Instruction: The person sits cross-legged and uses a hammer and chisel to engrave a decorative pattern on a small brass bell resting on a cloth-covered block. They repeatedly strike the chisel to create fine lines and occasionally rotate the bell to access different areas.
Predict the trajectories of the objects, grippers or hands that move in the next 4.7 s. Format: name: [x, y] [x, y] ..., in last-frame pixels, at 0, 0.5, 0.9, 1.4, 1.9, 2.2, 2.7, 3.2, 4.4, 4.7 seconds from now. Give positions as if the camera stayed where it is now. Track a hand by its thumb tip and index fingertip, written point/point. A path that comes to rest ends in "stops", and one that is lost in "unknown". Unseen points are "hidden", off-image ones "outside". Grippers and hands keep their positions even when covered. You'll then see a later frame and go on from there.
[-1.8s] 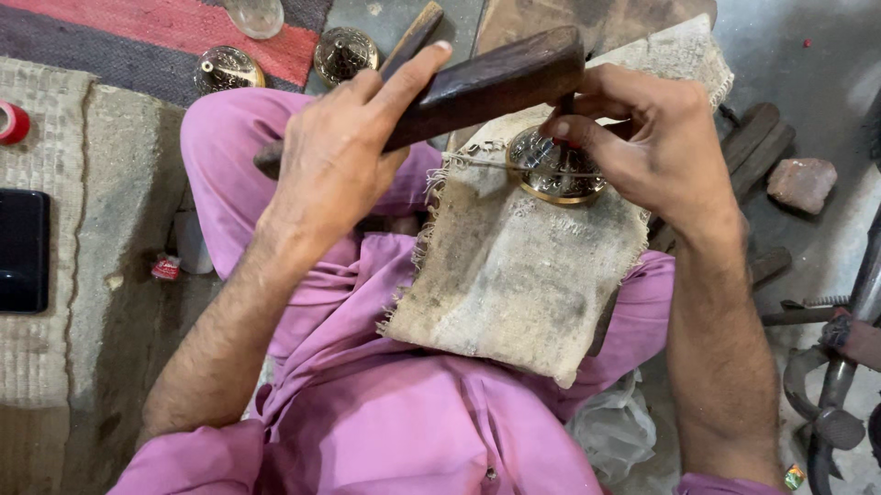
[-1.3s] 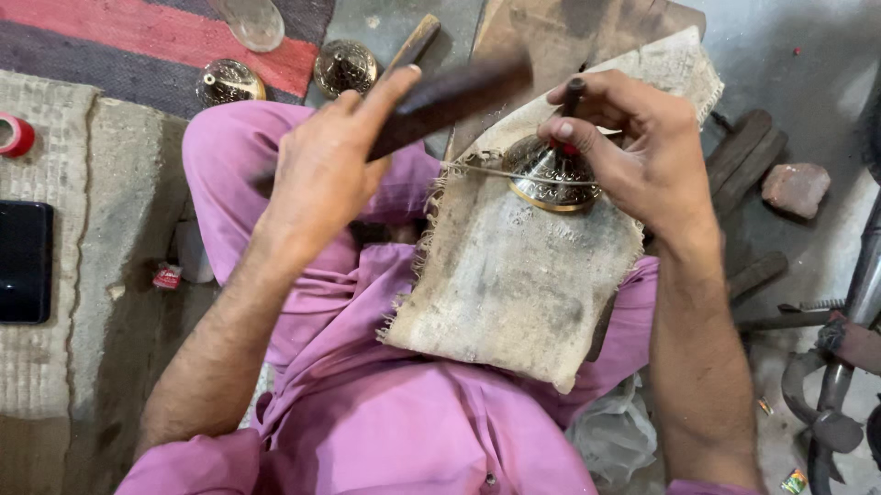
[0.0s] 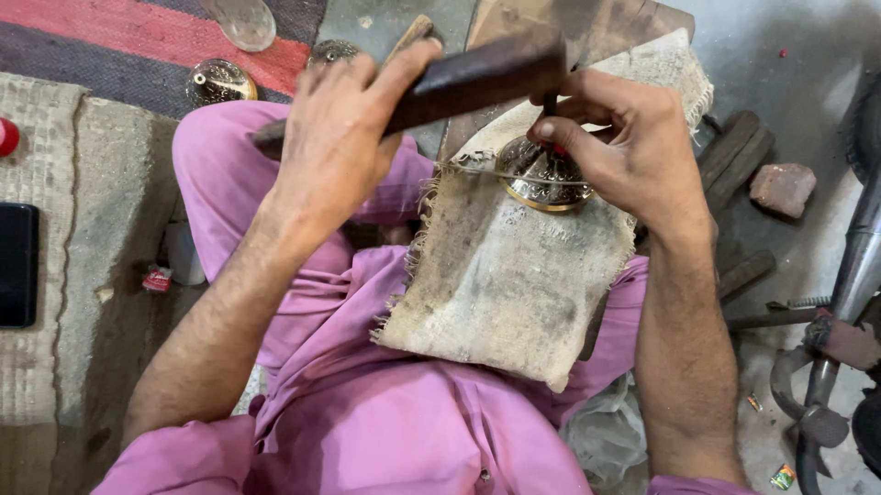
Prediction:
dark wooden mallet stick: [420, 95] [423, 84] [425, 81] [385, 118] [428, 107] [388, 116] [430, 79] [442, 72] [454, 67] [444, 88]
small metal chisel: [549, 127] [552, 124] [555, 126] [572, 124] [564, 136] [573, 123] [566, 128] stops
left hand: [403, 123]/[423, 34] [414, 120]/[424, 30] [412, 114]/[423, 31] [463, 179]/[423, 100] [405, 136]/[431, 54] [377, 141]/[404, 61] [430, 131]/[414, 32] [422, 126]/[468, 27] [431, 105]/[465, 14] [417, 104]/[465, 20]
right hand: [553, 122]/[545, 93] [555, 124]/[545, 94] [554, 127]/[544, 95] [568, 134]/[560, 105] [562, 141]/[551, 107] [567, 122]/[560, 96] [560, 132]/[560, 103] stops

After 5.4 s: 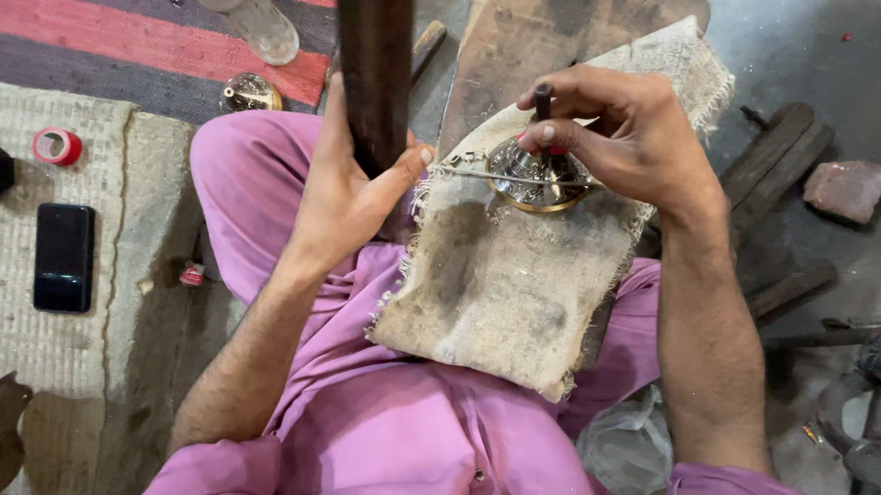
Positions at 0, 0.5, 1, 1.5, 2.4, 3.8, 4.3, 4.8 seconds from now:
dark wooden mallet stick: [376, 96] [402, 117] [344, 105] [404, 118] [404, 100] [426, 77] [428, 86] [428, 69]
small metal chisel: [544, 128] [528, 141] [582, 101] [558, 129] stops
left hand: [425, 155]/[387, 92] [384, 141]/[391, 59] [399, 167]/[356, 94] [424, 166]/[396, 87] [403, 132]/[405, 40] [417, 110]/[444, 15] [411, 100]/[447, 15] [417, 92]/outside
right hand: [536, 131]/[529, 102] [530, 148]/[518, 123] [578, 111]/[573, 81] [552, 137]/[542, 107] [550, 134]/[545, 109] [545, 134]/[540, 105] [551, 134]/[540, 103] [554, 136]/[541, 109]

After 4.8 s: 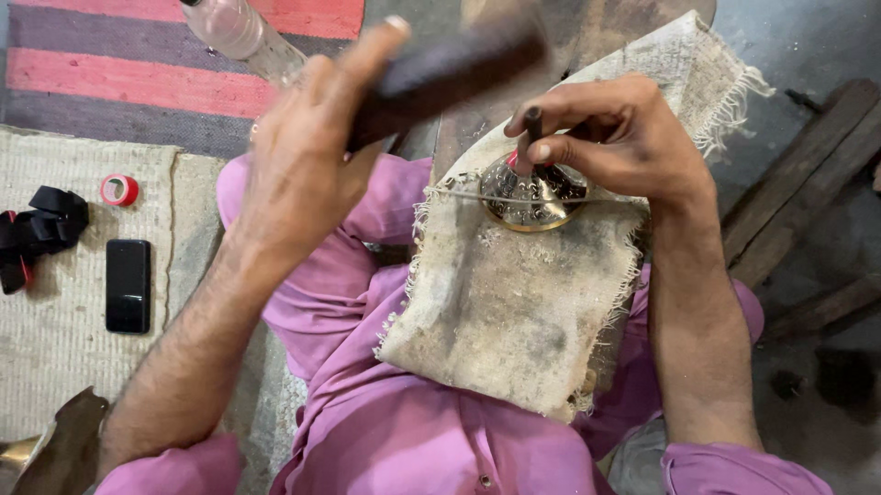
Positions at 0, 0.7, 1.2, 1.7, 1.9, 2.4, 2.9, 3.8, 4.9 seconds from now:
dark wooden mallet stick: [392, 104] [366, 241] [361, 264] [361, 264] [361, 264] [355, 238] [377, 144] [378, 133] [370, 117]
small metal chisel: [534, 148] [664, 112] [715, 203] [715, 221] [634, 174] [516, 143] [513, 152] [516, 153] [525, 144]
left hand: [387, 126]/[399, 35] [371, 270]/[387, 210] [574, 234]/[525, 125] [508, 241]/[550, 136] [454, 232]/[455, 142] [378, 274]/[370, 230] [373, 175]/[372, 94] [373, 156]/[363, 73] [378, 140]/[366, 50]
right hand: [536, 155]/[521, 128] [668, 113]/[656, 102] [721, 209]/[722, 199] [724, 226]/[726, 206] [633, 180]/[636, 151] [506, 155]/[501, 123] [513, 154]/[502, 131] [517, 142]/[509, 115] [523, 142]/[515, 114]

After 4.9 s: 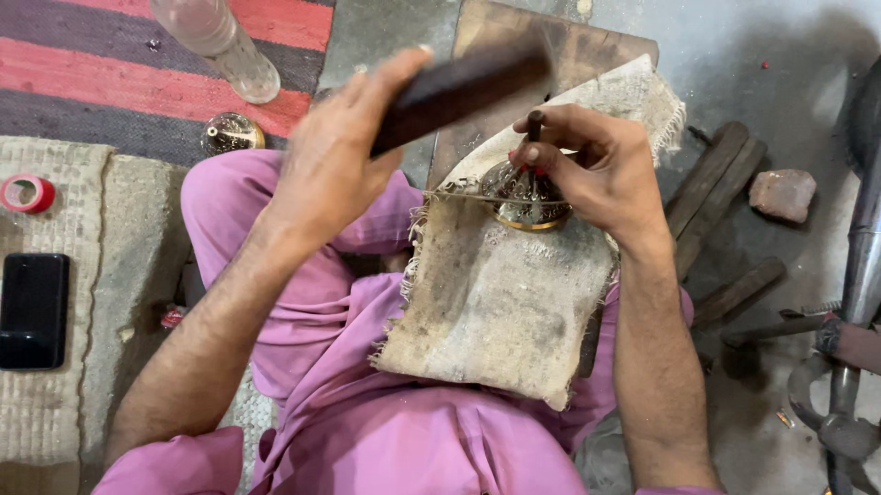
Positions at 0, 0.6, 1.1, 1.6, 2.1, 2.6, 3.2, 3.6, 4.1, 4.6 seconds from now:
dark wooden mallet stick: [406, 117] [413, 114] [416, 125] [393, 134] [417, 165] [426, 164] [422, 139] [426, 134] [442, 117] [450, 110]
left hand: [405, 140]/[420, 55] [409, 134]/[425, 52] [399, 142]/[426, 66] [450, 195]/[414, 126] [431, 201]/[405, 136] [434, 201]/[420, 131] [398, 167]/[427, 83] [420, 172]/[420, 91] [407, 150]/[452, 70] [420, 144]/[458, 57]
right hand: [531, 149]/[526, 125] [531, 152]/[522, 130] [529, 157]/[521, 135] [534, 161]/[522, 134] [546, 165]/[535, 136] [539, 164]/[531, 137] [537, 164]/[528, 143] [537, 161]/[532, 136] stops

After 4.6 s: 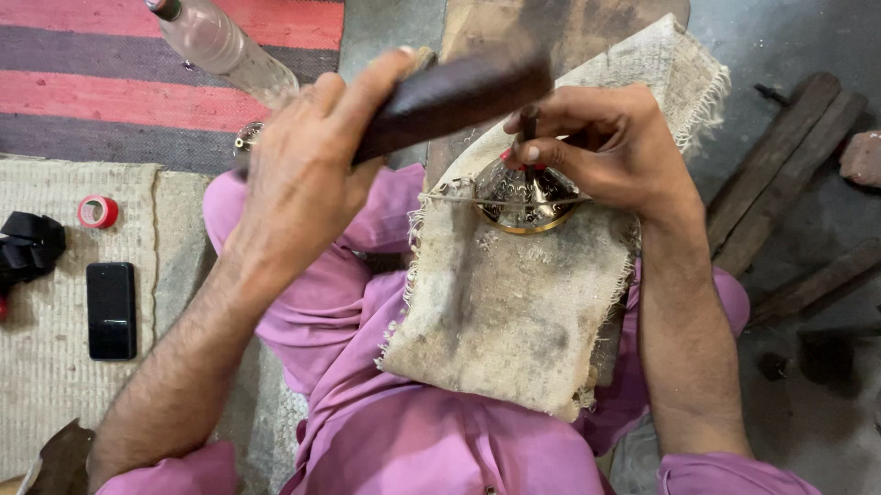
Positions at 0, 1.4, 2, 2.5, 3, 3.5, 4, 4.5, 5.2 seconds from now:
dark wooden mallet stick: [399, 117] [400, 102] [363, 271] [349, 282] [349, 282] [355, 257] [361, 140] [337, 148] [355, 129]
small metal chisel: [529, 148] [533, 148] [656, 124] [698, 144] [539, 150] [513, 153] stops
left hand: [389, 151]/[404, 57] [389, 126]/[413, 39] [384, 296]/[399, 224] [561, 239]/[537, 132] [470, 227]/[472, 142] [381, 290]/[377, 256] [370, 177]/[368, 88] [382, 172]/[351, 78] [358, 147]/[372, 71]
right hand: [526, 154]/[517, 124] [532, 156]/[522, 128] [662, 119]/[655, 109] [705, 130]/[705, 118] [536, 157]/[527, 128] [501, 153]/[499, 126] [503, 155]/[499, 127] [508, 147]/[507, 117] [512, 142]/[508, 115]

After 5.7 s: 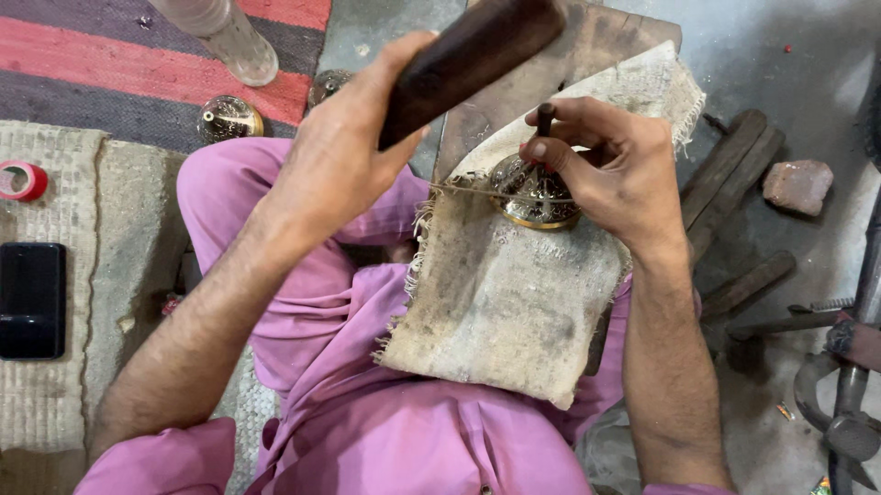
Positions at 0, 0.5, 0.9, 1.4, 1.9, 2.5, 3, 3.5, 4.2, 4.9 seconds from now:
dark wooden mallet stick: [423, 94] [422, 106] [416, 103] [410, 108] [414, 104] [419, 108] [428, 110] [448, 98] [440, 112] [441, 96]
left hand: [420, 130]/[422, 32] [394, 124]/[437, 51] [382, 122]/[433, 51] [395, 143]/[412, 51] [431, 172]/[419, 81] [411, 152]/[400, 60] [384, 144]/[420, 59] [419, 137]/[445, 56] [394, 128]/[444, 53] [398, 132]/[460, 54]
right hand: [539, 142]/[538, 113] [541, 144]/[540, 115] [541, 146]/[537, 117] [544, 149]/[538, 124] [543, 159]/[539, 133] [548, 154]/[546, 127] [539, 156]/[539, 132] [539, 153]/[540, 127] [548, 153]/[542, 130] [545, 159]/[539, 134]

